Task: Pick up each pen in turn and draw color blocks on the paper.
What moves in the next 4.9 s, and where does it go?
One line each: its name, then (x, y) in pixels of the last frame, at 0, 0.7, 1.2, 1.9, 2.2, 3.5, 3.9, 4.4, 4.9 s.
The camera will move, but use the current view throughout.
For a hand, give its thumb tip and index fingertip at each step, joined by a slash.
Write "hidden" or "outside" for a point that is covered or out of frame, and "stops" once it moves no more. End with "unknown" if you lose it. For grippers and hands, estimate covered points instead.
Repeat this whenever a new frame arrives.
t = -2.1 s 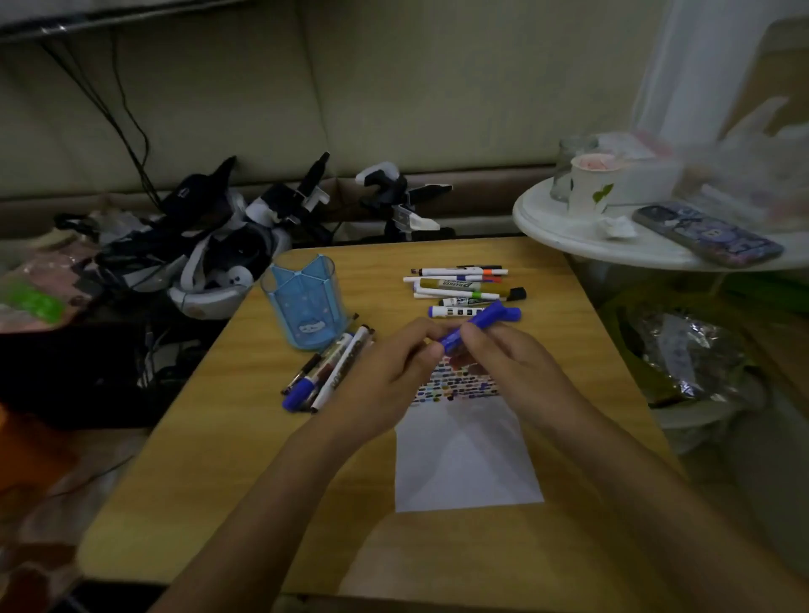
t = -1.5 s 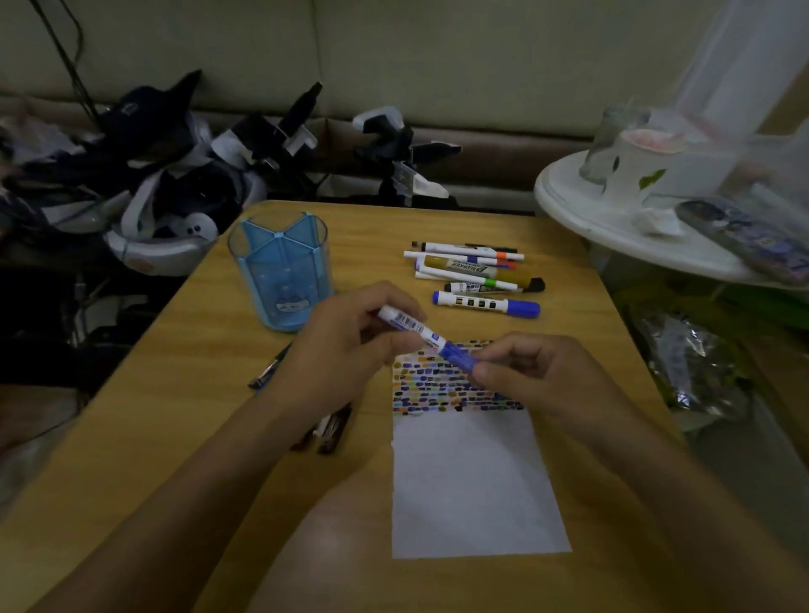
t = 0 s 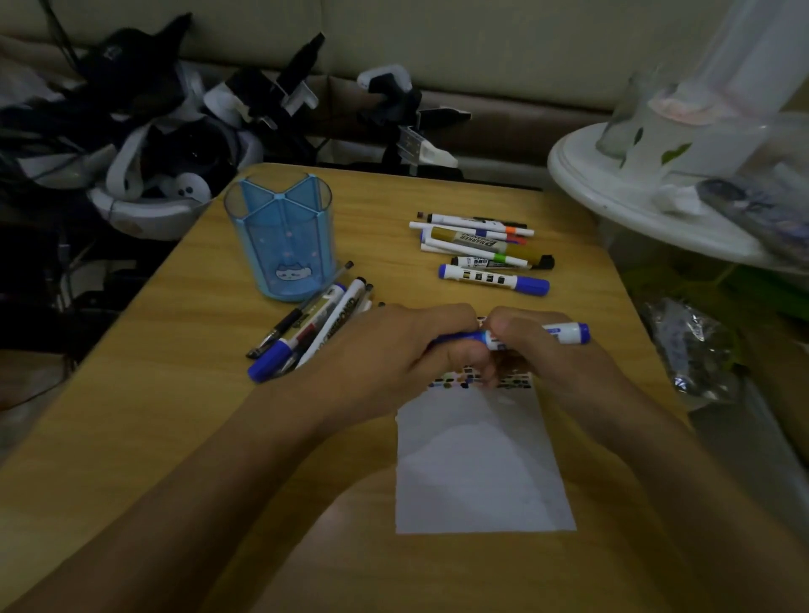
slim white marker with blue grip and cap: (512, 336) (549, 328) (532, 340) (515, 355) (513, 356) stops
left hand: (482, 339)/(483, 345) (432, 405)/(440, 320) (442, 426)/(437, 327) stops
right hand: (490, 318)/(483, 355) (540, 297)/(493, 310) (471, 357)/(473, 347) (459, 377)/(459, 368) (458, 377)/(459, 371) (452, 381)/(457, 373) stops

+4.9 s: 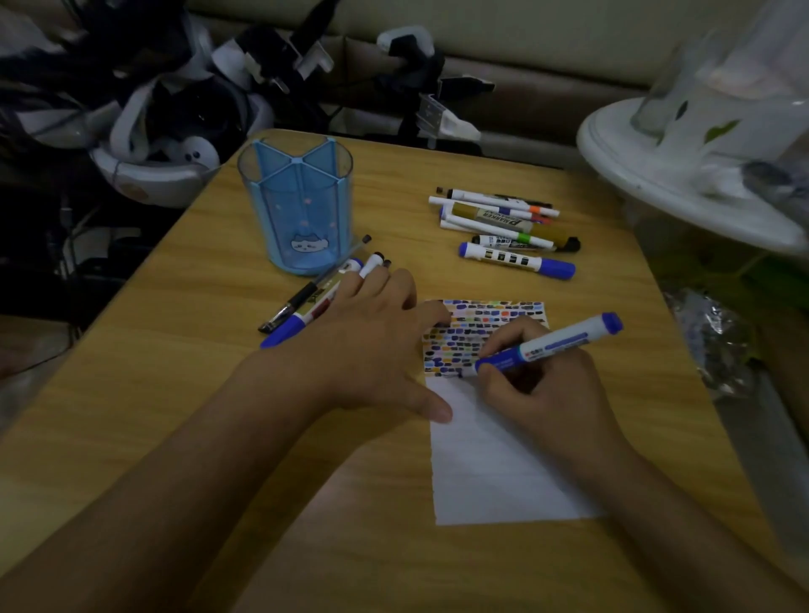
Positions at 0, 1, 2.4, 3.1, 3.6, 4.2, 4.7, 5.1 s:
slim white marker with blue grip and cap: (541, 346) (543, 342) (619, 330) (571, 332) (570, 327) (530, 339) (485, 337) (483, 341)
left hand: (461, 408)/(460, 302) (462, 406)/(460, 304) (418, 328)/(486, 293) (443, 342)/(461, 325) (450, 351)/(474, 308) (502, 355)/(500, 329) (450, 336)/(438, 339) (443, 334)/(438, 347)
right hand: (474, 369)/(483, 357) (475, 368)/(484, 360) (564, 317)/(559, 326) (542, 314)/(536, 325) (548, 307)/(538, 318) (513, 326)/(489, 319) (530, 317)/(509, 319) (526, 309)/(504, 331)

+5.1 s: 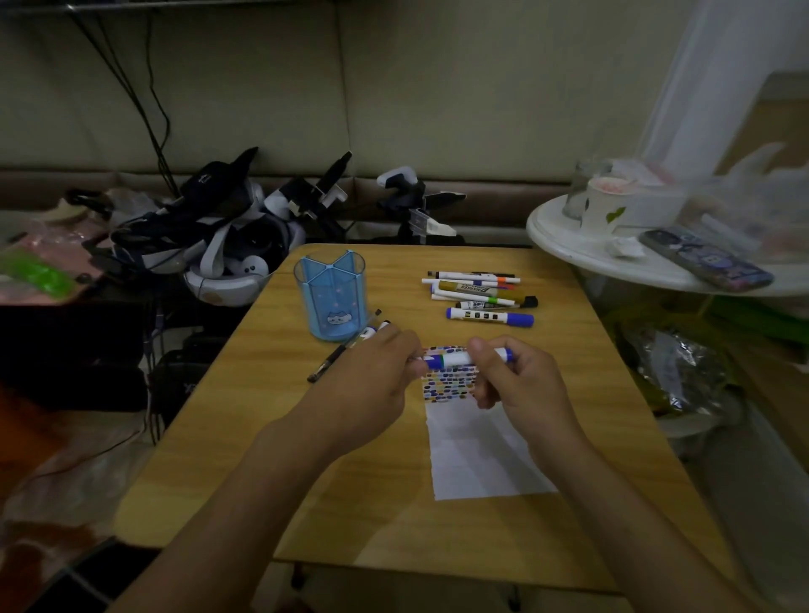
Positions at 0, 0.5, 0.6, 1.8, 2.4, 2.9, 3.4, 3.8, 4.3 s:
slim white marker with blue grip and cap: (450, 360) (370, 383) (320, 392) outside hidden hidden hidden hidden hidden
thick white marker with blue cap and red-gold label: (489, 317) (489, 317) (489, 317) (489, 317) (489, 317) (489, 317) (489, 317) (488, 322) (453, 337)
left hand: (425, 358)/(422, 365) (349, 392)/(359, 374) (295, 396)/(303, 379) outside (119, 442)/(134, 416) (443, 332)/(444, 295) (472, 322)/(479, 298) (469, 322)/(478, 309) (445, 353)/(447, 335)
right hand: (471, 337)/(464, 354) (404, 372)/(402, 367) (381, 377)/(376, 371) (166, 458)/(163, 455) (280, 395)/(273, 393) (470, 379)/(465, 359) (480, 386)/(470, 362) (485, 394)/(478, 364) (473, 370)/(469, 307)

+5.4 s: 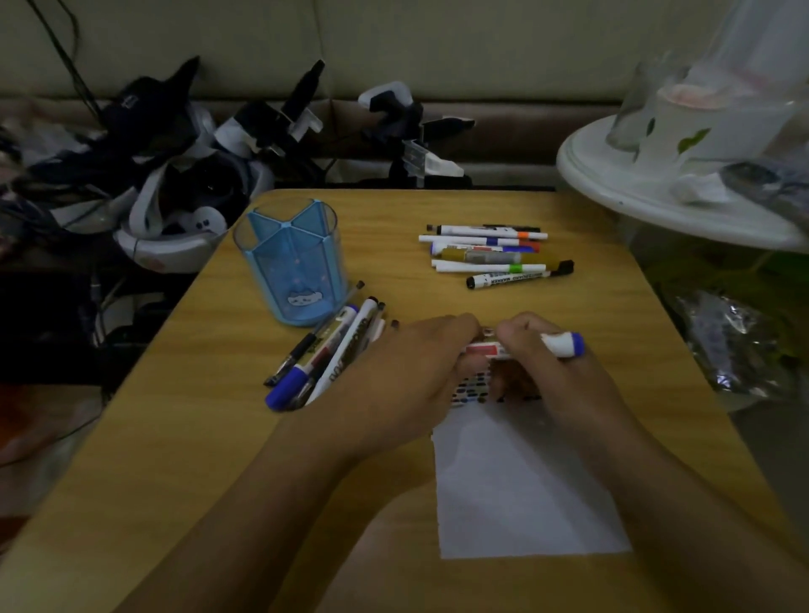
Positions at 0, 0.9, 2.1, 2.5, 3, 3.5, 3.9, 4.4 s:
thick white marker with blue cap and red-gold label: (506, 348) (523, 359) (537, 369) (525, 372) stops
left hand: (486, 357)/(475, 357) (504, 366)/(511, 369) (478, 447)/(474, 338) stops
right hand: (505, 324)/(485, 351) (500, 338)/(494, 358) (478, 383)/(486, 376) (480, 385)/(481, 379) (481, 387)/(478, 385) (477, 390)/(478, 389) stops

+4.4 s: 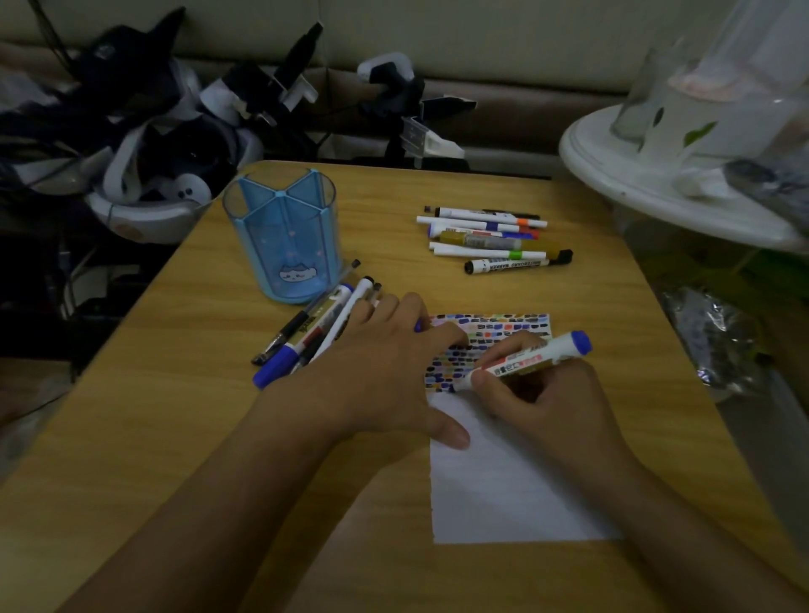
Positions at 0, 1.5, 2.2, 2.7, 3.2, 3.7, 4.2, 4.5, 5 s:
thick white marker with blue cap and red-gold label: (523, 361) (522, 365) (566, 332) (588, 317) (584, 304) (562, 309) (544, 311) (515, 311) (479, 313)
left hand: (475, 433)/(473, 325) (473, 432)/(472, 323) (475, 433)/(478, 322) (451, 325)/(469, 304) (455, 315)/(480, 297) (502, 332)/(498, 314) (497, 326)/(496, 314) (479, 320)/(474, 322) (468, 320)/(473, 301)
right hand: (473, 375)/(478, 372) (471, 375)/(481, 375) (511, 337)/(518, 333) (535, 312)/(535, 315) (532, 296)/(538, 297) (513, 305)/(520, 307) (497, 311)/(497, 305) (522, 289)/(510, 293) (516, 300)/(511, 302)

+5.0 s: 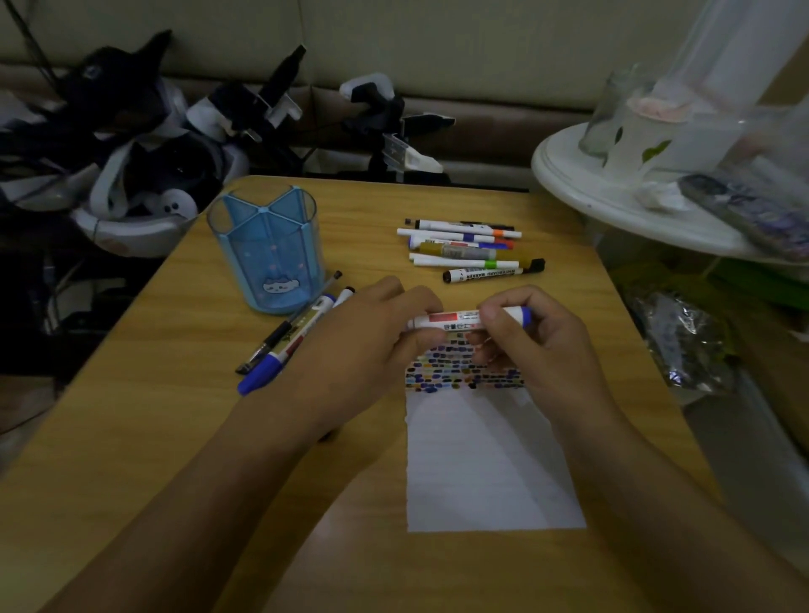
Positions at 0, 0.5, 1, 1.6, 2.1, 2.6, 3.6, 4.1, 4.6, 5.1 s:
thick white marker with blue cap and red-gold label: (451, 320) (445, 313) (447, 316) (435, 327) (432, 333) (425, 331) (333, 334) (337, 339) (356, 336) (383, 363)
left hand: (441, 327)/(447, 308) (424, 316)/(433, 300) (421, 321)/(430, 300) (438, 331)/(440, 308) (426, 335)/(426, 319) (428, 333)/(425, 318) (349, 329)/(350, 319) (364, 342)/(367, 318) (367, 355)/(371, 322) (408, 353)/(416, 321)
right hand: (485, 307)/(481, 309) (478, 316)/(476, 300) (485, 315)/(479, 304) (468, 325)/(464, 314) (461, 332)/(457, 322) (459, 321)/(449, 320) (492, 309)/(486, 271) (502, 307)/(508, 257) (505, 301)/(502, 261) (509, 300)/(508, 260)

